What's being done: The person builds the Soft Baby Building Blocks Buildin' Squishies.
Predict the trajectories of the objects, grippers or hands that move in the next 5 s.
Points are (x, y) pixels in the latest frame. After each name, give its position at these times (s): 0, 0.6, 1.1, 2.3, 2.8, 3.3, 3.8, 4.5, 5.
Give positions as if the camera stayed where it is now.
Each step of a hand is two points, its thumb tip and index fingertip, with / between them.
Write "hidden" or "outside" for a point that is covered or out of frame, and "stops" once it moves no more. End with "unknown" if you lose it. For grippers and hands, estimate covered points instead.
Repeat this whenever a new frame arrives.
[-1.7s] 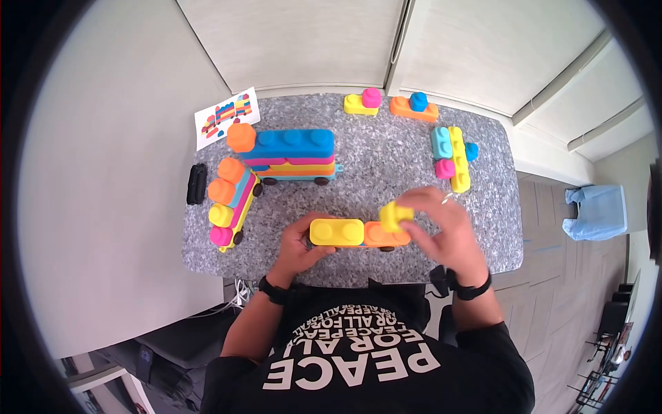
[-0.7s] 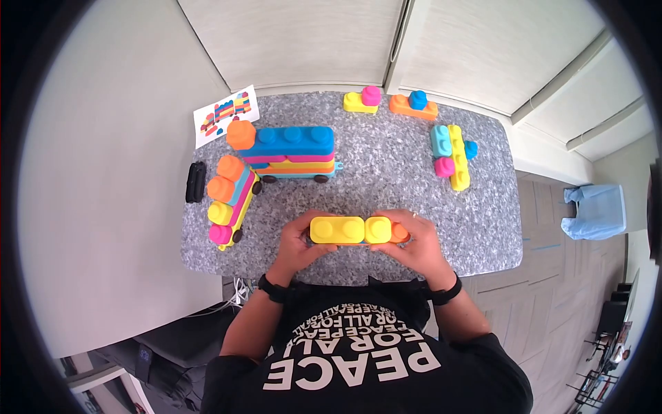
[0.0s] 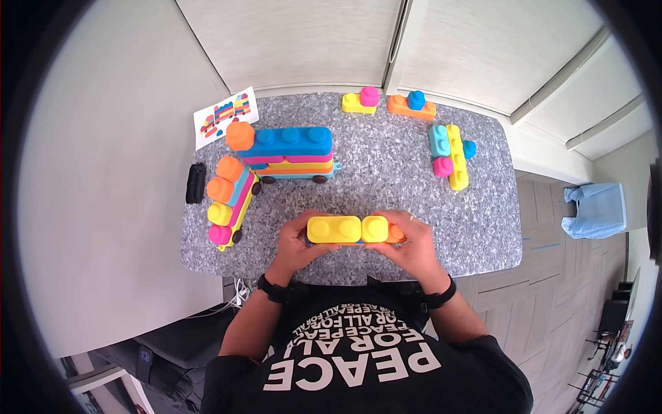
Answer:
small blue one-stud block: (469, 149) (469, 149) (471, 146) (403, 229) (396, 230) (397, 231) (398, 231) (399, 230) (399, 237)
long yellow four-stud block: (456, 157) (456, 157) (456, 157) (456, 157) (456, 157) (456, 157) (456, 157) (458, 157) (392, 196)
left hand: (336, 248)/(333, 220) (338, 248)/(332, 219) (338, 248)/(333, 219) (339, 248)/(334, 219) (345, 250)/(339, 216) (346, 247)/(340, 216) (347, 249)/(340, 217) (347, 252)/(340, 213) (342, 260)/(303, 178)
right hand: (366, 249)/(376, 214) (485, 151)/(490, 137) (473, 154)/(472, 137) (396, 249)/(400, 219) (382, 250)/(384, 215) (370, 249)/(375, 218) (369, 251)/(376, 219) (458, 178)/(469, 167) (436, 220)/(448, 194)

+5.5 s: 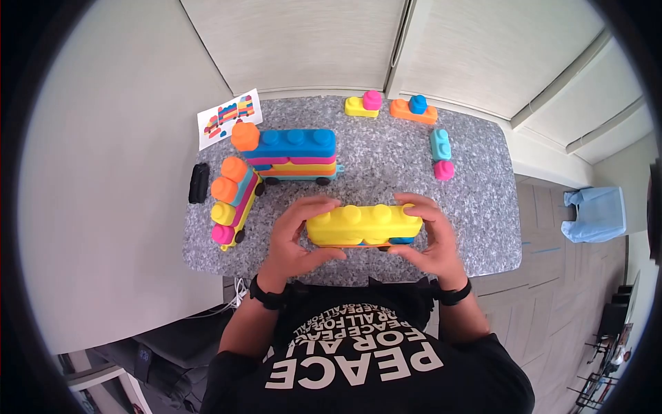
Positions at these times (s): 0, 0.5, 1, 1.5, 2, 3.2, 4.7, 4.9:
yellow and orange block wagon: (360, 242) (363, 243) (364, 244) (365, 244) (366, 247) (370, 247) (389, 247) (388, 247)
long yellow four-stud block: (364, 223) (366, 225) (366, 227) (368, 229) (368, 231) (340, 231) (406, 233) (401, 243)
light blue two-stud block: (440, 144) (440, 144) (440, 144) (440, 144) (438, 142) (374, 228) stops
small pink one-stud block: (444, 170) (444, 170) (444, 170) (444, 170) (444, 170) (444, 170) (425, 220) (417, 225)
left hand: (345, 258)/(332, 204) (348, 253)/(335, 220) (350, 253)/(337, 209) (351, 250)/(343, 214) (341, 242)/(341, 212) (360, 250)/(355, 209) (376, 247)/(382, 214) (376, 248)/(382, 214)
right hand: (390, 247)/(405, 211) (384, 252)/(404, 225) (401, 245)/(403, 217) (408, 230)/(403, 209) (429, 157)/(437, 143) (393, 244)/(383, 235) (424, 234)/(428, 202) (413, 241)/(414, 211)

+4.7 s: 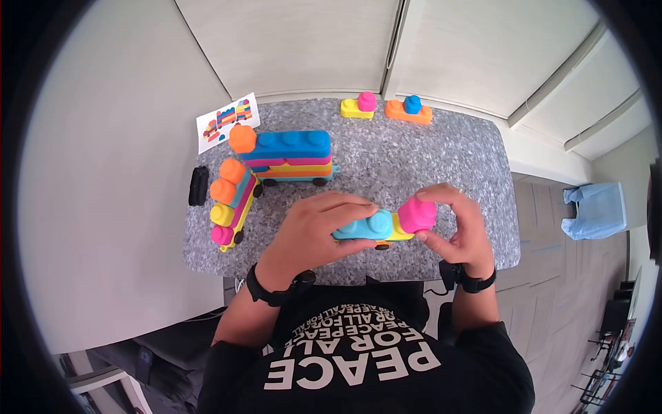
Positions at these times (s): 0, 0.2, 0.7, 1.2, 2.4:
yellow and orange block wagon: (381, 242) (380, 242) (381, 244) (368, 241) (404, 214)
long yellow four-stud block: (397, 228) (393, 237) (391, 238) (347, 230) (390, 198)
light blue two-stud block: (365, 226) (365, 226) (365, 226) (382, 224) (422, 193)
small pink one-stud block: (417, 215) (409, 221) (408, 224) (427, 222) (461, 197)
multicolored block wagon with blue top: (288, 156) (288, 156) (288, 156) (288, 156) (320, 183)
left hand: (370, 244)/(375, 211) (370, 244)/(375, 211) (372, 243)/(376, 211) (350, 225)/(340, 168) (311, 185)/(342, 152)
right hand: (417, 230)/(420, 198) (407, 238)/(406, 207) (396, 244)/(404, 206) (396, 246)/(412, 191) (421, 221)/(429, 200)

